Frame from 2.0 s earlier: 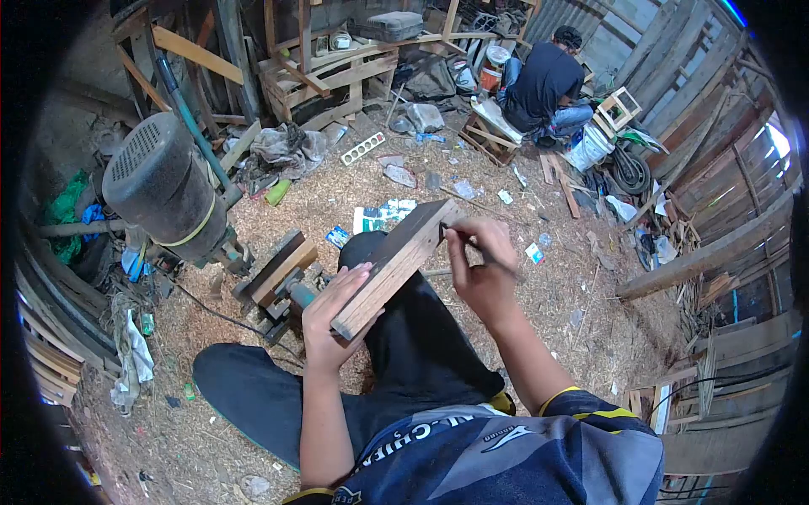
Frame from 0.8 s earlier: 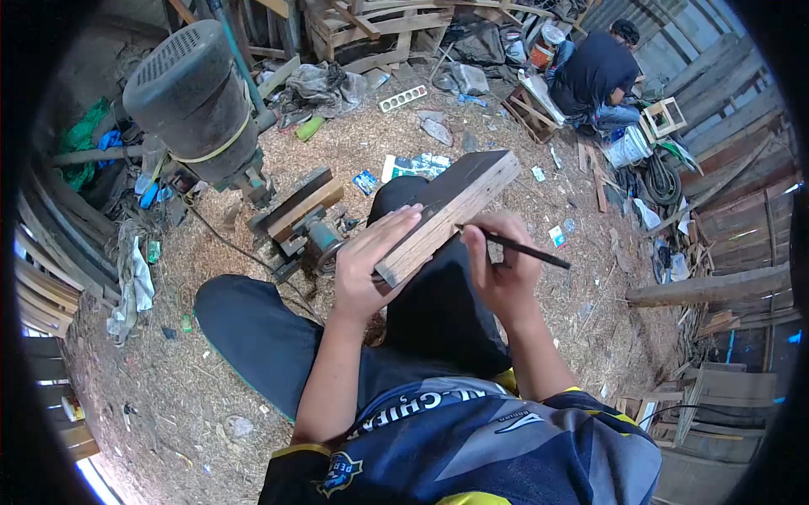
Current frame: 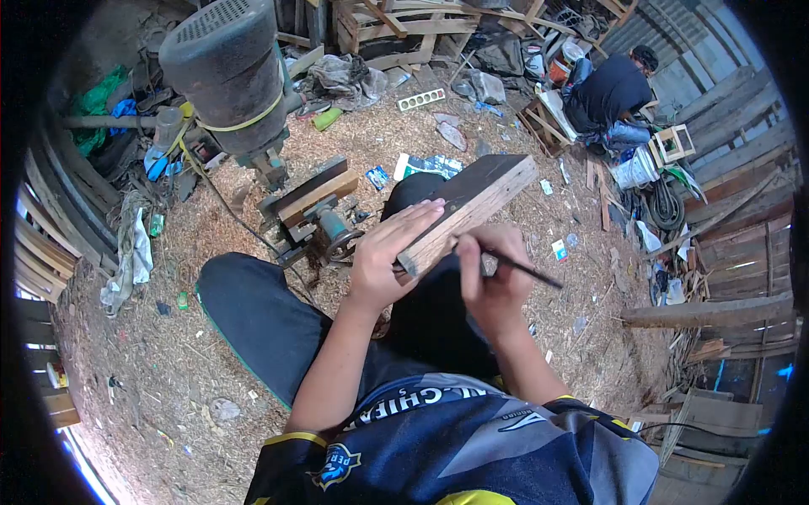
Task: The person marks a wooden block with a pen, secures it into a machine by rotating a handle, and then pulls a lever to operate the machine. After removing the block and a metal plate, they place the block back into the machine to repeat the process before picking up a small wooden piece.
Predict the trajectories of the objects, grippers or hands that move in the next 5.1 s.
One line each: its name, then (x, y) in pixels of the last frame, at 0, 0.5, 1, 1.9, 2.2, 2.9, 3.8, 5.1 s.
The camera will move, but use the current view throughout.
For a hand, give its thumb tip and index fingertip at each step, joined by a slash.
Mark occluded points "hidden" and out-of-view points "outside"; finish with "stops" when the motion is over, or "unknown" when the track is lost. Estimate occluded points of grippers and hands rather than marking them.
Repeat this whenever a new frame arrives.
wooden block with dark face: (466, 211) (464, 211) (463, 211) (444, 217) (444, 216) (447, 215) (457, 218) (462, 215)
black pen: (509, 261) (489, 286) (470, 295) (522, 224) (516, 221) (524, 221) (545, 229) (578, 209)
left hand: (448, 253)/(438, 207) (443, 258)/(435, 207) (441, 261)/(435, 210) (414, 248)/(403, 215) (415, 252)/(406, 216) (415, 249)/(406, 216) (425, 248)/(416, 219) (428, 254)/(417, 224)
right hand: (457, 244)/(466, 240) (435, 263)/(442, 258) (424, 273)/(431, 270) (465, 223)/(472, 217) (463, 221)/(470, 214) (470, 221)/(478, 214) (505, 211)/(513, 209) (546, 189)/(550, 188)

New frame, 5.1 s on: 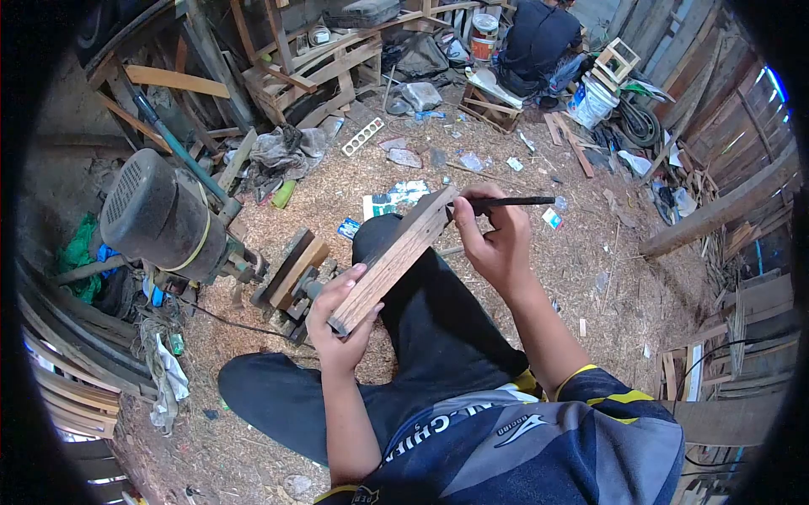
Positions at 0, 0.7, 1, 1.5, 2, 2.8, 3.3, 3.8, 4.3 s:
wooden block with dark face: (394, 259) (400, 260) (399, 261) (400, 262) (402, 263) (404, 263) (406, 264) (411, 262) (425, 255)
black pen: (503, 202) (508, 205) (502, 205) (492, 222) (490, 223) (466, 268) (444, 304) (447, 304) (446, 324)
left hand: (380, 306)/(352, 288) (386, 304)/(359, 287) (386, 304)/(360, 286) (387, 305)/(360, 287) (389, 305)/(363, 288) (396, 307)/(376, 285) (403, 311)/(384, 275) (406, 309)/(390, 271) (413, 307)/(407, 268)
right hand: (458, 200)/(464, 196) (461, 204)/(464, 202) (458, 204)/(463, 201) (446, 217)/(452, 211) (443, 222)/(449, 218) (414, 273)/(420, 267) (393, 312)/(396, 306) (393, 309)/(398, 303) (394, 321)/(396, 319)

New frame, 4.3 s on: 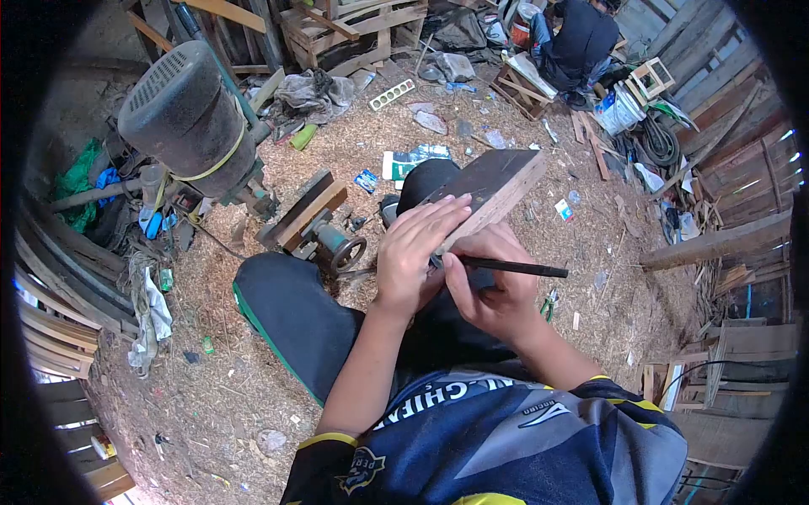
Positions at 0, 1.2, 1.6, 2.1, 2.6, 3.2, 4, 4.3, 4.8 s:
wooden block with dark face: (485, 197) (485, 202) (482, 202) (483, 203) (476, 204) (467, 204) (464, 202) (466, 203) (461, 198)
black pen: (506, 265) (545, 249) (513, 268) (508, 276) (519, 263) (514, 252) (519, 261) (539, 218) (555, 176)
left hand: (463, 249)/(465, 206) (462, 244)/(461, 203) (459, 252)/(460, 204) (459, 252)/(459, 206) (456, 247)/(450, 207) (444, 246)/(437, 208) (445, 247)/(437, 208) (445, 247)/(436, 210) (438, 244)/(426, 205)
right hand: (450, 256)/(456, 253) (482, 246)/(490, 239) (456, 265)/(465, 258) (454, 267)/(464, 261) (465, 253)/(473, 245) (461, 247)/(468, 240) (449, 257)/(454, 249) (485, 214)/(493, 206) (507, 175)/(512, 169)

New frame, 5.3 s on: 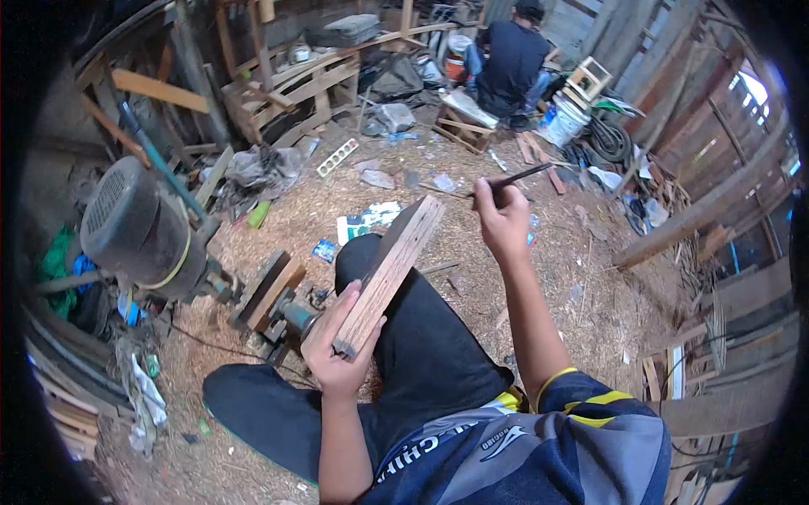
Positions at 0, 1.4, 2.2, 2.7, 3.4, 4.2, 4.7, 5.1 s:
wooden block with dark face: (388, 273) (246, 267) (262, 251) (272, 250) (261, 264) (262, 278) stops
left hand: (376, 321)/(353, 290) (246, 286)/(211, 269) (303, 321)/(269, 298) unknown
right hand: (477, 180)/(476, 191) (278, 249)/(263, 232) (278, 239)/(270, 229) (280, 242)/(272, 231) (266, 254)/(255, 246) (279, 267)/(270, 261) (280, 273)/(269, 265) (284, 273)/(258, 265)

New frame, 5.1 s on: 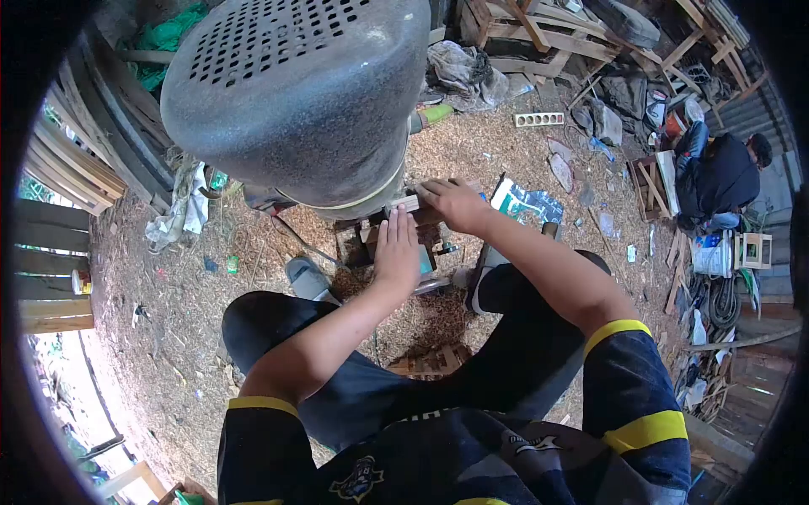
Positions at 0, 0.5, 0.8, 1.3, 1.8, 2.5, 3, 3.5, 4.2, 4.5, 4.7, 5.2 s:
wooden block with dark face: (417, 202) (427, 200) (420, 204) (431, 199) (417, 204) (407, 205) (418, 204) (411, 205) (411, 204) (453, 193) (473, 188) (505, 174)
left hand: (410, 250)/(408, 214) (409, 256)/(402, 218) (409, 252)/(402, 216) (415, 249)/(408, 205) (411, 274)/(396, 226) (383, 262)/(366, 219) (384, 248)/(374, 218) (379, 248)/(369, 217) (385, 250)/(369, 221) (388, 257)/(379, 230) (391, 253)/(382, 230) (394, 240)/(387, 219)
right hand: (440, 215)/(418, 186) (440, 233)/(411, 196) (445, 215)/(426, 178) (482, 204)/(476, 192) (468, 211)/(463, 181) (428, 241)/(392, 210) (430, 240)/(392, 210) (467, 199)/(451, 177) (457, 198)/(447, 191) (488, 180)/(484, 178) (511, 177)/(505, 172) (544, 166)/(530, 147)

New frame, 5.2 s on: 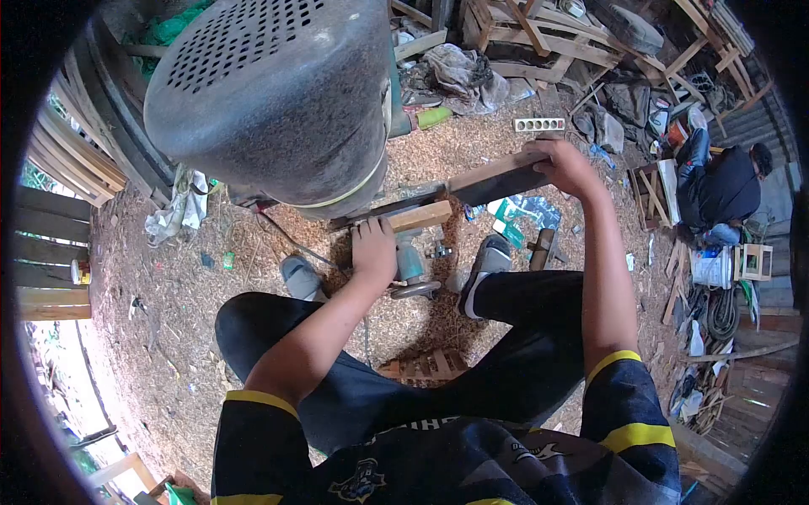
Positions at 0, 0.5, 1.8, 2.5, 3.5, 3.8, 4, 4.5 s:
wooden block with dark face: (498, 178) (451, 176) (438, 198) (413, 216) (384, 217) (380, 217) (377, 217) (352, 223)
left hand: (386, 242)/(379, 221) (389, 254)/(383, 226) (390, 271)/(389, 232) (388, 269)/(388, 238) (344, 231)/(341, 217) (341, 233)/(340, 223) stops
right hand: (538, 171)/(524, 151) (496, 166)/(484, 145) (479, 191)/(470, 183) (414, 217)/(408, 199) (426, 212)/(432, 201) (420, 214)/(423, 203) (415, 218)/(416, 206) (398, 225)/(391, 213)

